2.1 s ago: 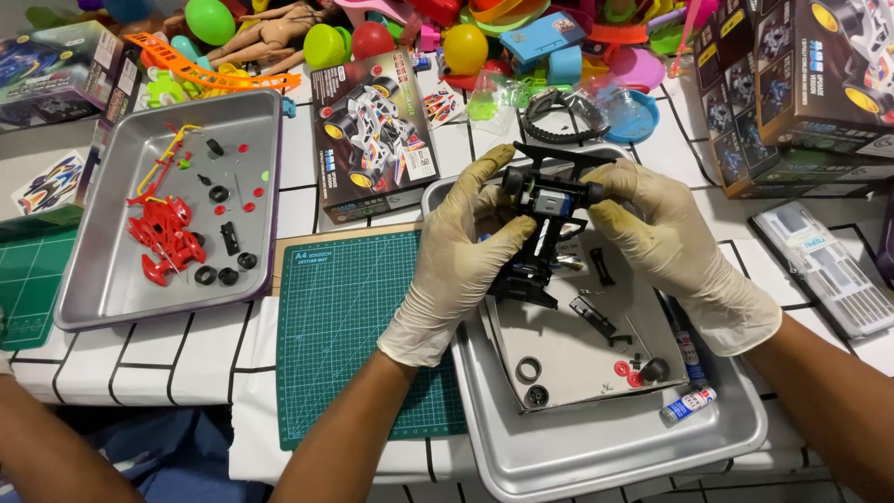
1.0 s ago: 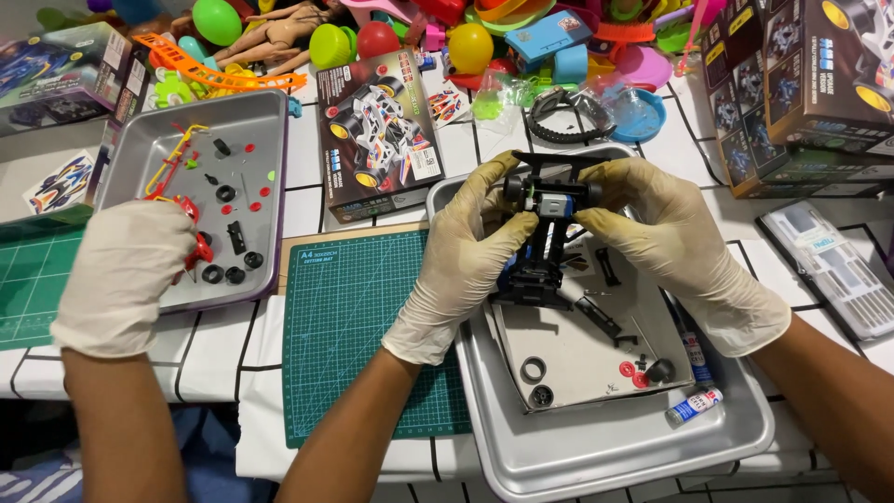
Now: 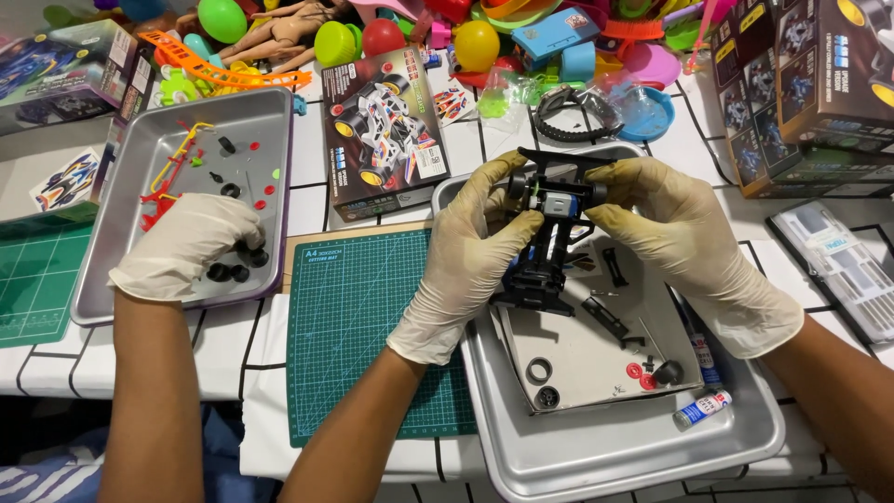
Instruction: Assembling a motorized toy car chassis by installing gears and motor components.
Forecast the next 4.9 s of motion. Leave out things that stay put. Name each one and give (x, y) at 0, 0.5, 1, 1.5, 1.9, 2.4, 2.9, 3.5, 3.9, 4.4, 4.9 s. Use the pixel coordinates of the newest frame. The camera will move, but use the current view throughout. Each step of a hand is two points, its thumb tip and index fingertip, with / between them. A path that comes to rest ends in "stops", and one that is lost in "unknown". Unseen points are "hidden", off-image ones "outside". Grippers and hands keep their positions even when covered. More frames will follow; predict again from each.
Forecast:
right hand: (597, 217)/(593, 179) (599, 207)/(592, 173) (596, 215)/(590, 181) (594, 218)/(593, 174) (595, 215)/(593, 176) (597, 206)/(594, 172) (595, 197)/(595, 168) (593, 195)/(599, 161) (594, 192)/(593, 165) (600, 189)/(606, 152) (614, 180)/(604, 188)

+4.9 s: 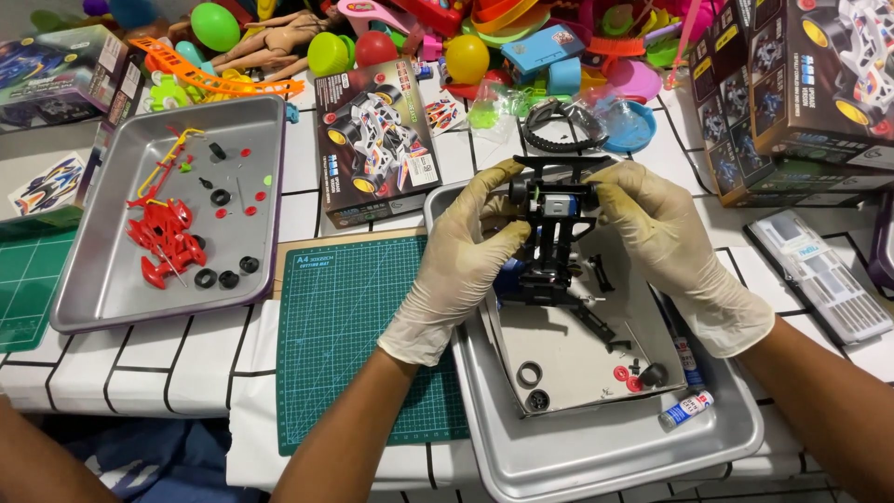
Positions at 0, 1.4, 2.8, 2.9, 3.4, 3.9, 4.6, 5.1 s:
black toy car chassis with motor: (552, 232) (542, 239) (500, 194) (488, 191) (490, 190) (494, 193) stops
black plastic cover with metal contacts: (594, 323) (594, 323) (594, 323) (594, 323) (594, 323) (594, 323) (594, 323) (583, 297)
left hand: (529, 226)/(518, 161) (489, 189)/(495, 191) (496, 206)/(475, 150) (483, 199)/(471, 146) (483, 198)/(434, 164) (487, 197)/(464, 154) (489, 196)/(461, 149) (487, 197)/(440, 163)
right hand: (601, 188)/(592, 196) (571, 227)/(562, 176) (588, 204)/(584, 189) (567, 256)/(568, 248) (592, 276)/(584, 281) (596, 253)/(579, 258) (576, 276)/(578, 268) (579, 305)/(556, 289)

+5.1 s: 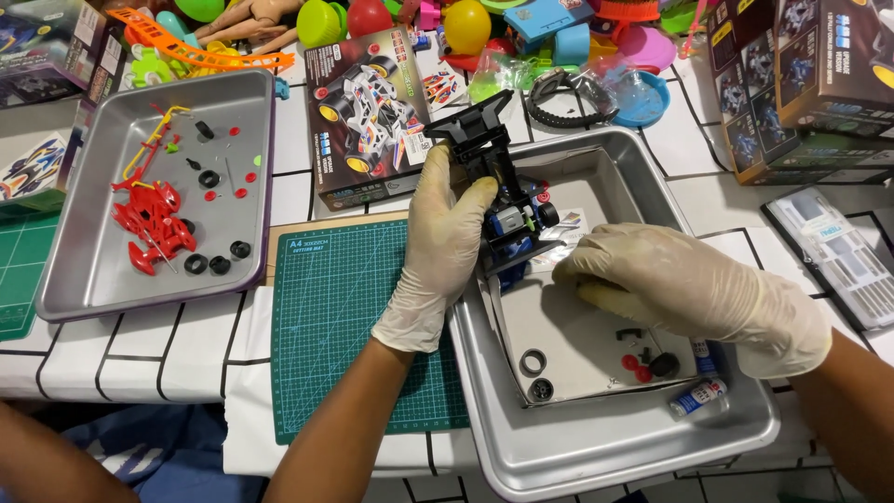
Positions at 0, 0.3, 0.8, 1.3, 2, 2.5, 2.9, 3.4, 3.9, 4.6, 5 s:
black toy car chassis with motor: (499, 179) (501, 180) (503, 184) (518, 193) (539, 215) (548, 218) (560, 236) (550, 229) (558, 225) (555, 223) (485, 179)
black plastic cover with metal contacts: (592, 286) (569, 317) (580, 297) (618, 210) (593, 220) (599, 206) (586, 218) (577, 213) (593, 194) (601, 191) (581, 212)
left hand: (488, 178)/(438, 141) (491, 180)/(445, 139) (491, 181)/(442, 141) (511, 193)/(497, 160) (527, 205)/(517, 166) (532, 209)/(517, 179) (558, 225)/(560, 212) (552, 214)/(549, 210) (533, 218)/(529, 193) (538, 218)/(530, 162) (459, 180)/(437, 135)
right hand: (586, 292)/(561, 275) (576, 297)/(547, 286) (576, 286)/(570, 276) (601, 206)/(587, 201) (575, 231)/(571, 200) (580, 213)/(596, 172) (578, 220)/(577, 191) (578, 220)/(583, 188) (585, 197)/(604, 168) (590, 198)/(606, 168) (589, 229)/(592, 198)

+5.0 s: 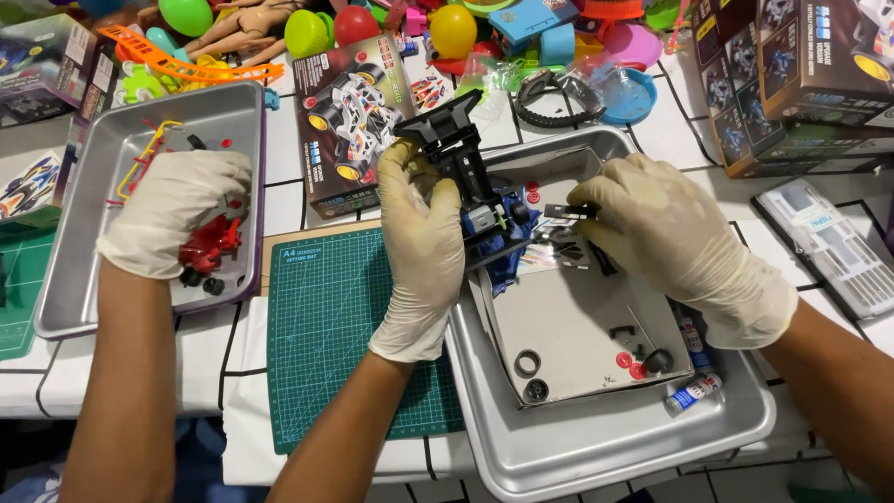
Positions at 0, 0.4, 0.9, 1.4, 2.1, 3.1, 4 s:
black toy car chassis with motor: (472, 182) (477, 188) (483, 194) (483, 207) (486, 206) (499, 209) (530, 236)
thin metal axle rod: hidden hidden hidden hidden hidden (566, 228) (574, 201)
left hand: (446, 183)/(422, 140) (454, 183)/(439, 147) (462, 180)/(450, 154) (462, 179)/(462, 174) (468, 178)/(472, 162) (482, 179)/(481, 171) (517, 202)/(519, 187)
right hand: (579, 227)/(580, 197) (588, 226)/(579, 214) (578, 259)/(580, 252) (567, 265)/(559, 260) (612, 300)/(619, 273) (587, 245)/(580, 217) (589, 195)/(595, 190)

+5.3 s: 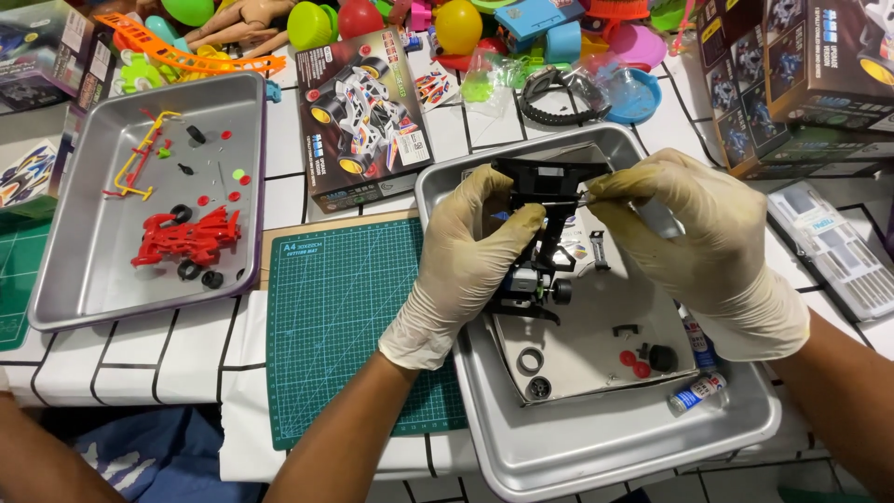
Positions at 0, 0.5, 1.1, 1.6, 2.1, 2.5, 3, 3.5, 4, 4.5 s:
left hand: (538, 208)/(520, 203) (546, 215)/(532, 211) (546, 213)/(530, 209) (546, 216)/(531, 211) (545, 216)/(528, 209) (548, 215)/(529, 210) (547, 215)/(532, 216) (541, 211)/(527, 205) (548, 217)/(527, 216) (550, 218)/(530, 219)
right hand: (587, 195)/(606, 185) (582, 207)/(599, 196) (585, 199)/(599, 194) (590, 201)/(604, 199) (586, 203)/(608, 196) (585, 202)/(606, 197) (588, 203)/(612, 200) (591, 205)/(608, 190) (589, 209)/(612, 199) (588, 216)/(612, 201)

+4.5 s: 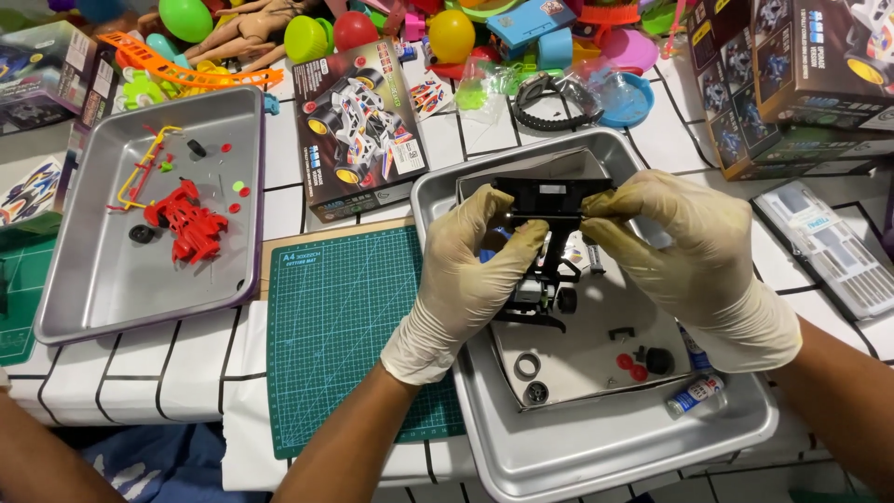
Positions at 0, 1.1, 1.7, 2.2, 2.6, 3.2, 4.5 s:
black toy car chassis with motor: (546, 250) (493, 215) (479, 209) (488, 216) (502, 224) stops
thin metal axle rod: (548, 217) (573, 181) (550, 300) (550, 300) (550, 300) (550, 300) hidden
left hand: (541, 225)/(522, 226) (483, 186)/(467, 180) (464, 180)/(461, 166) (480, 185)/(470, 184) (493, 189)/(488, 180) (493, 191)/(481, 189) (494, 204)/(492, 179)
right hand: (578, 221)/(600, 206) (609, 177)/(614, 168) (602, 256)/(573, 248) (591, 273)/(589, 252) (604, 260)/(588, 258) (592, 258)/(578, 250) (566, 286)/(561, 272)

